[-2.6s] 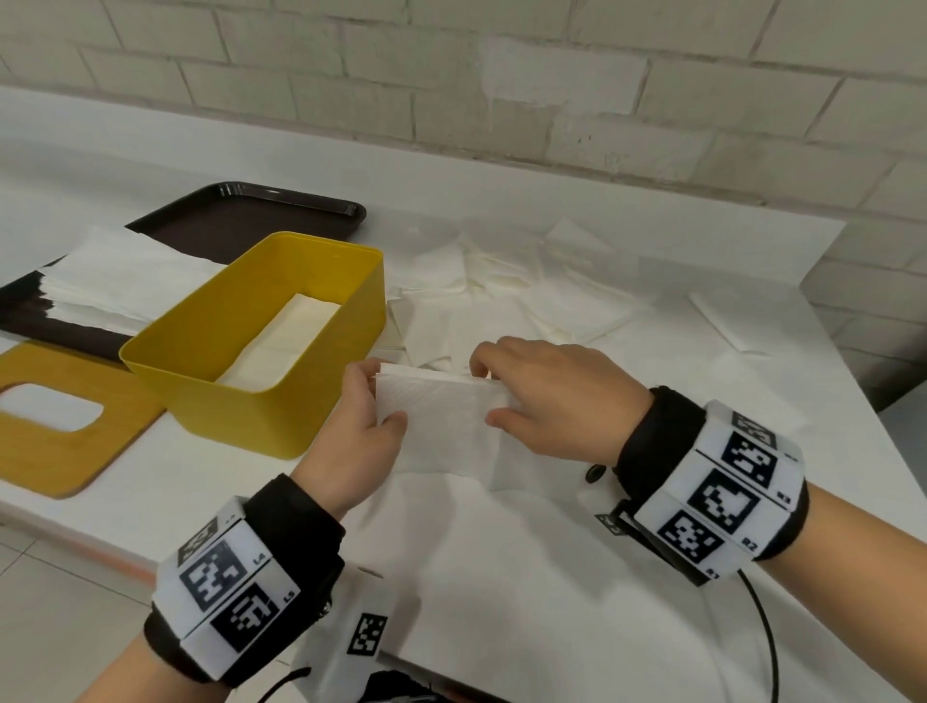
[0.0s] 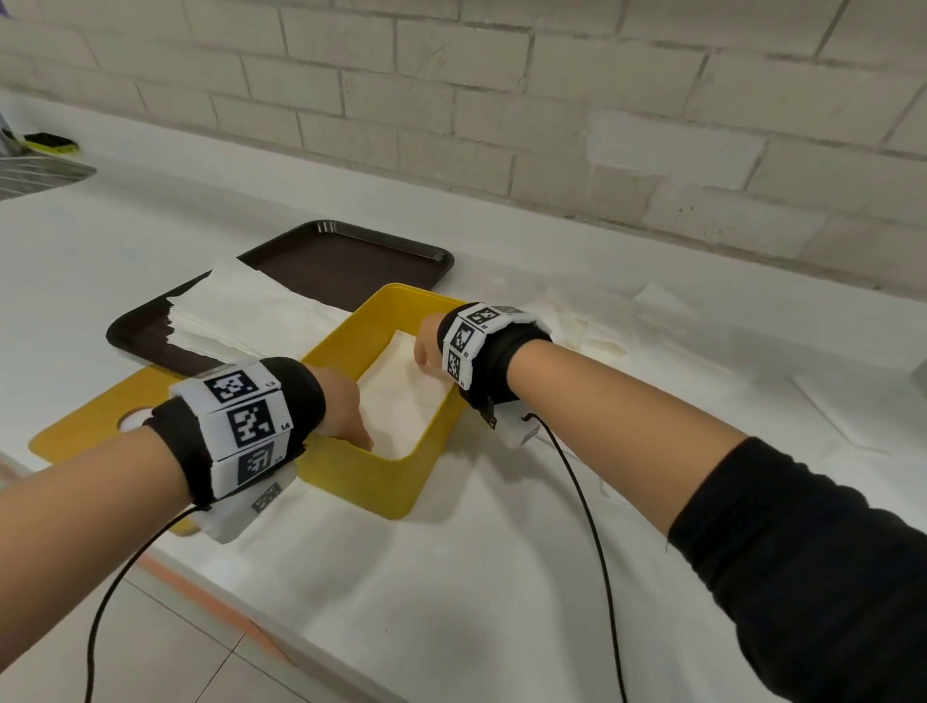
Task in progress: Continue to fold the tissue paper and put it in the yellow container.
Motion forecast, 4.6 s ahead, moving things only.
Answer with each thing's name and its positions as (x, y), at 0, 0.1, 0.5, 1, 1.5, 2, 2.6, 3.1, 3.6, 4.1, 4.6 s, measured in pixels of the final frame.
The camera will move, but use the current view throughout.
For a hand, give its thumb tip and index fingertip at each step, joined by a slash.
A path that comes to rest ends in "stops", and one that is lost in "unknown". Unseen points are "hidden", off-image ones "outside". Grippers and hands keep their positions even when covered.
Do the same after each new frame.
white tissue bundle: (847, 410) (847, 410) (847, 410) (847, 410) (810, 409) (823, 404) (738, 445) (803, 402) (766, 341) (716, 314) (847, 352)
white tissue sheet: (898, 501) (898, 501) (898, 501) (898, 501) (898, 501) (898, 501) (861, 484) outside outside outside outside

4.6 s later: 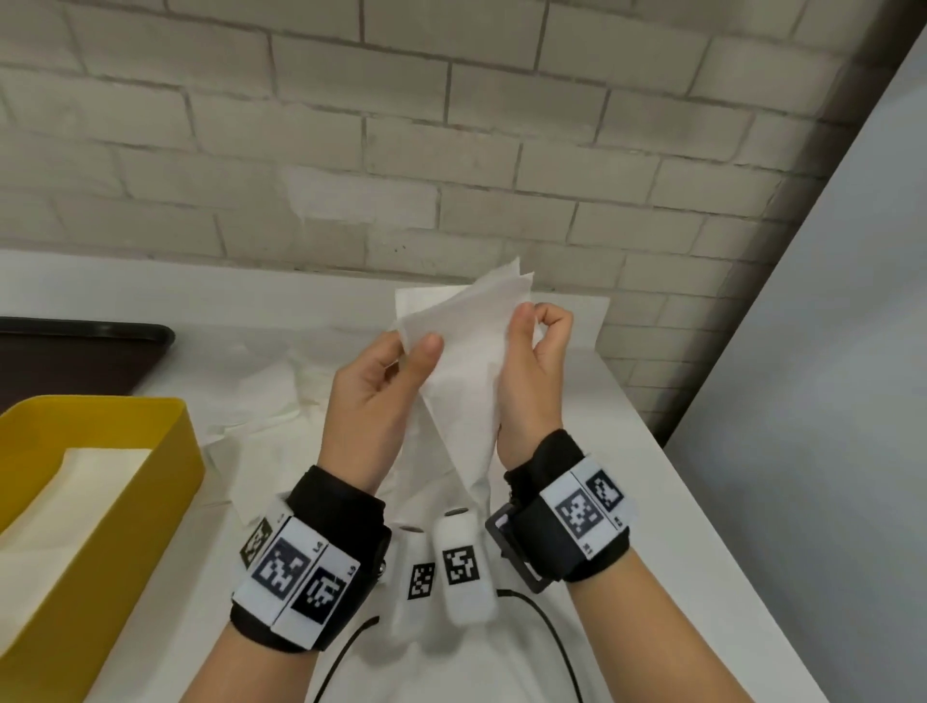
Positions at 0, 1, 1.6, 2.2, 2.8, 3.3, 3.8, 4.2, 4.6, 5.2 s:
white tissue bundle: (456, 377) (371, 411) (317, 457) (284, 434) (301, 433) (290, 443) (271, 438) (324, 481) (328, 481) (268, 440)
white tissue sheet: hidden hidden hidden (433, 502) (431, 483) (443, 428) (363, 437) (333, 481) (332, 481) hidden
left hand: (443, 328)/(445, 353) (317, 358)/(347, 362) (278, 409)/(222, 343) (290, 435)/(282, 386) (314, 419)/(304, 373) (290, 424)/(291, 384) (258, 391)/(316, 386) (287, 404)/(325, 411) (306, 418)/(269, 363) (277, 434)/(270, 394)
right hand: (521, 300)/(517, 315) (417, 383)/(419, 396) (363, 423)/(378, 434) (473, 475)/(487, 465) (445, 456)/(456, 450) (448, 368)/(445, 365) (376, 363)/(387, 326) (340, 376)/(349, 368) (340, 369)/(356, 366) (410, 527)/(449, 506)

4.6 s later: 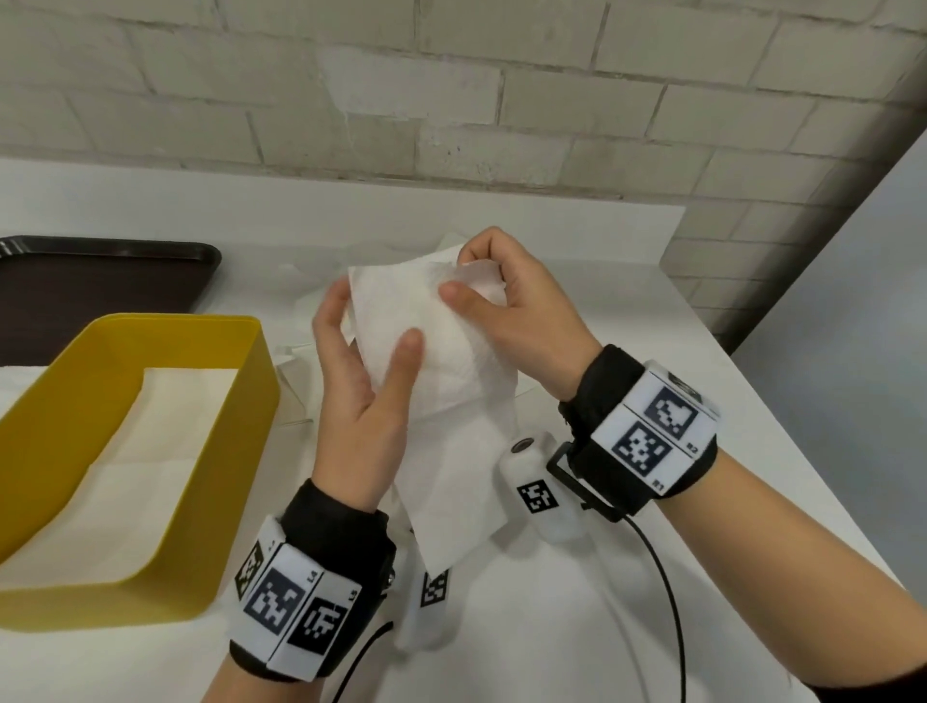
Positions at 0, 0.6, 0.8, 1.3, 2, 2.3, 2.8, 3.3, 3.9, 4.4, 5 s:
white tissue bundle: (439, 399) (368, 356) (364, 354) (369, 350) (434, 372) (430, 408) (370, 421) (377, 451) (347, 538) (344, 572) (363, 560)
white tissue sheet: hidden (475, 440) (467, 436) (492, 361) (459, 372) (441, 415) (376, 418) hidden hidden hidden hidden
left hand: (417, 331)/(369, 270) (373, 351)/(369, 306) (375, 358)/(367, 310) (362, 360)/(379, 315) (431, 353)/(425, 306) (403, 356)/(413, 327) (307, 378)/(297, 320) (268, 440)/(201, 366) (304, 562)/(332, 512) (282, 581)/(278, 523) (301, 570)/(312, 520)
right hand: (437, 278)/(461, 273) (492, 445)/(531, 425) (485, 452)/(513, 440) (535, 368)/(522, 338) (484, 246)/(490, 244) (444, 277)/(455, 276) (415, 370)/(411, 363) (403, 418)/(386, 376) (395, 495)/(346, 490) (375, 537)/(337, 509) (413, 530)/(358, 504)

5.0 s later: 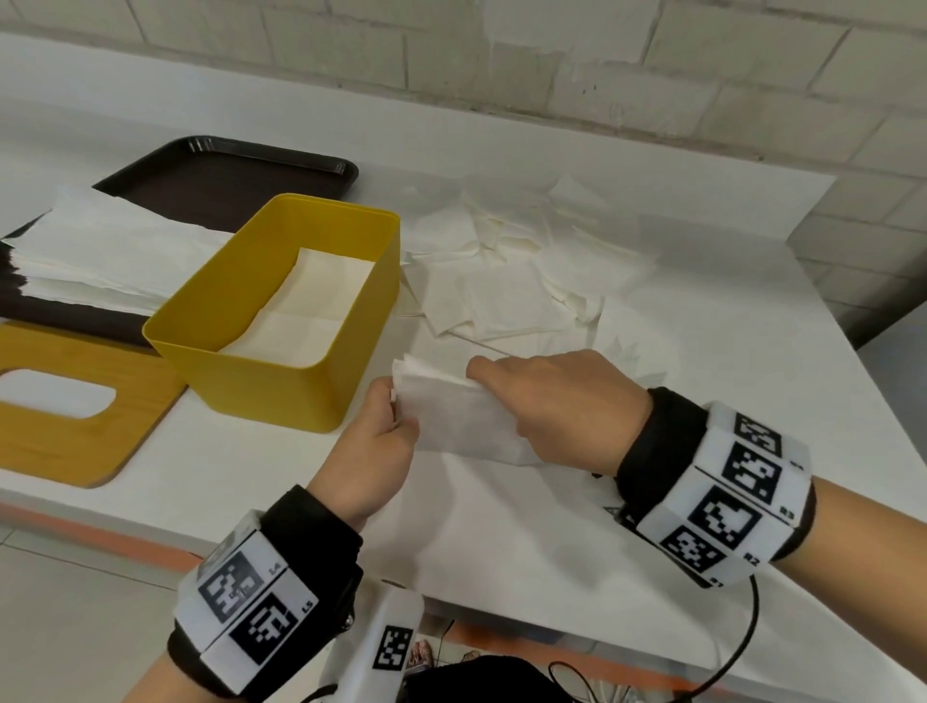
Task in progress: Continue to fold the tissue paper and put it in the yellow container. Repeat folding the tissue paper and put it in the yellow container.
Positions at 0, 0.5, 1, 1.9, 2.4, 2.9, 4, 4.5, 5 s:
white tissue bundle: (463, 416) (469, 415) (497, 287) (281, 232) (301, 299) (308, 305) (423, 253) stops
white tissue sheet: hidden hidden hidden hidden hidden hidden (635, 344) (611, 357) (628, 303)
left hand: (411, 415)/(425, 379) (424, 405)/(426, 369) (487, 375)/(405, 268) (229, 303)/(267, 271) (264, 358)/(261, 333) (285, 349)/(286, 355) (536, 309)/(527, 296) (505, 333)/(494, 312) (498, 284)/(516, 288)
right hand: (511, 399)/(469, 368) (495, 379)/(472, 366) (539, 245)/(522, 220) (370, 166)/(333, 152) (351, 273)/(349, 266) (355, 302)/(342, 283) (638, 326)/(644, 316) (625, 344)/(628, 323) (663, 269)/(656, 247)

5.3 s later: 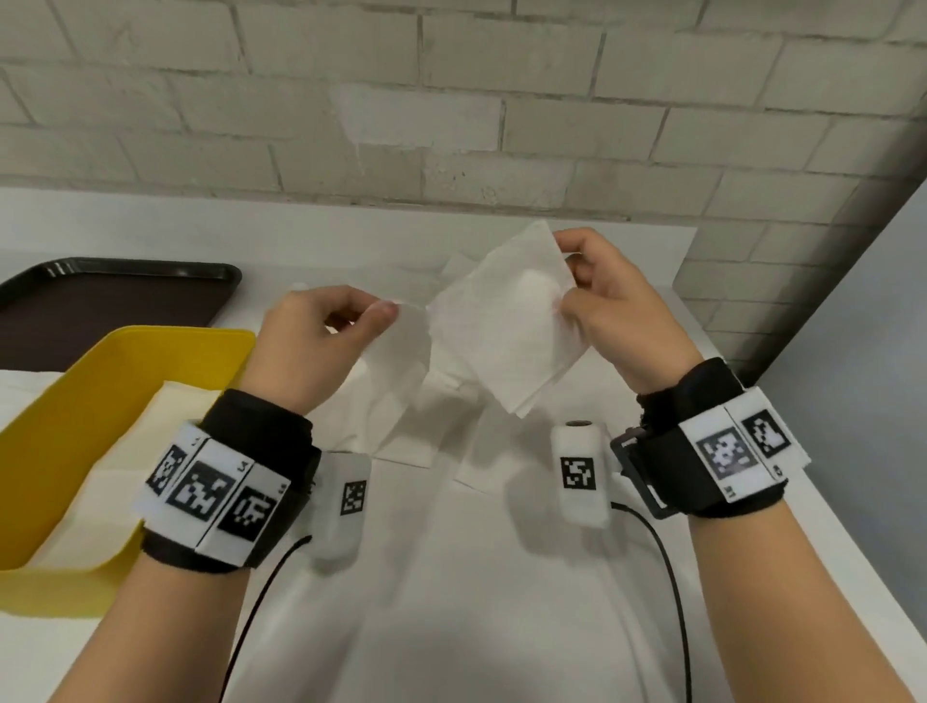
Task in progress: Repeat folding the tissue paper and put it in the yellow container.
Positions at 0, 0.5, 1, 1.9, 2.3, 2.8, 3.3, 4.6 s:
white tissue bundle: (380, 377) (404, 406) (424, 346) (420, 400) (426, 444) (418, 461) (416, 458) (366, 377)
white tissue sheet: (510, 319) (484, 398) (485, 366) (448, 338) (453, 384) (450, 393) (484, 365) hidden
left hand: (394, 300)/(393, 318) (439, 260)/(446, 270) (413, 308)/(345, 191) (397, 322)/(434, 335) (426, 328)/(428, 365) (399, 335)/(452, 354) (416, 353)/(448, 343) (328, 325)/(344, 311)
right hand: (561, 298)/(529, 254) (419, 317)/(419, 296) (472, 239)/(473, 265) (484, 279)/(478, 249) (459, 285)/(440, 253) (469, 279)/(459, 282) (551, 232)/(556, 229) (537, 429)/(539, 401)

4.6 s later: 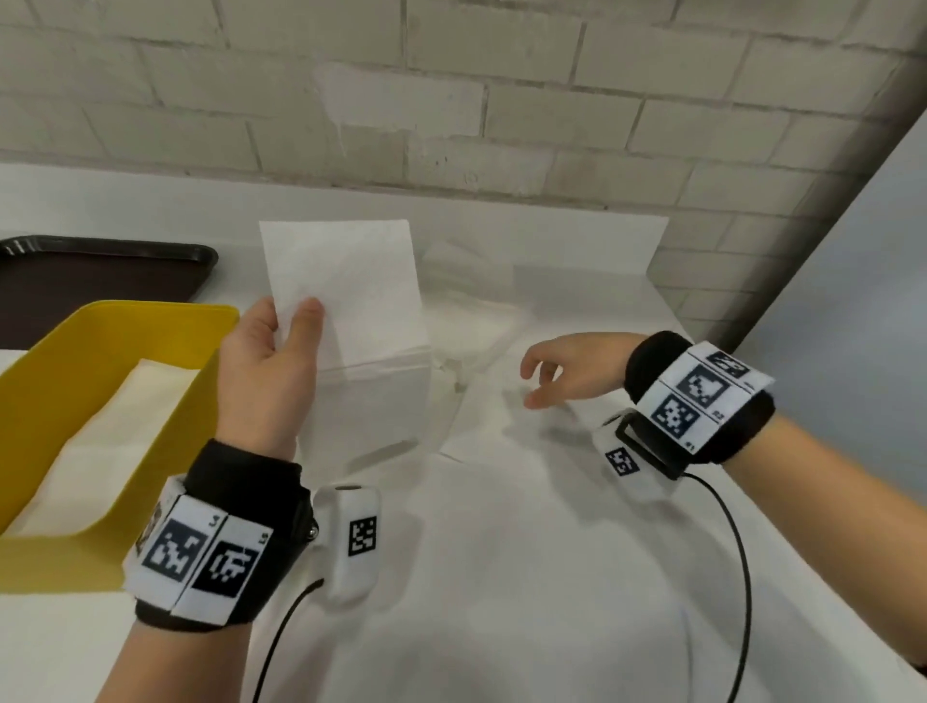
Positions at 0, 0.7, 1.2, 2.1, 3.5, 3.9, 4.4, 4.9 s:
white tissue bundle: (355, 348) (365, 369) (366, 304) (441, 405) (432, 378) (424, 383) (349, 382) (342, 394)
white tissue sheet: (500, 420) (491, 432) (486, 310) (463, 328) (435, 376) hidden hidden hidden
white tissue sheet: hidden hidden hidden hidden hidden hidden (452, 338) (442, 354)
left hand: (317, 295)/(333, 281) (329, 343)/(347, 283) (375, 279)/(405, 285) (427, 303)/(475, 332) (363, 288)/(407, 275) (432, 341)/(351, 251) (302, 341)/(333, 305) (301, 349)/(329, 317)
right hand: (520, 402)/(521, 378) (470, 392)/(463, 387) (512, 238)/(515, 247) (437, 347)/(435, 285) (463, 269)/(487, 261) (436, 307)/(440, 294) (469, 353)/(478, 344) (460, 342)/(463, 341)

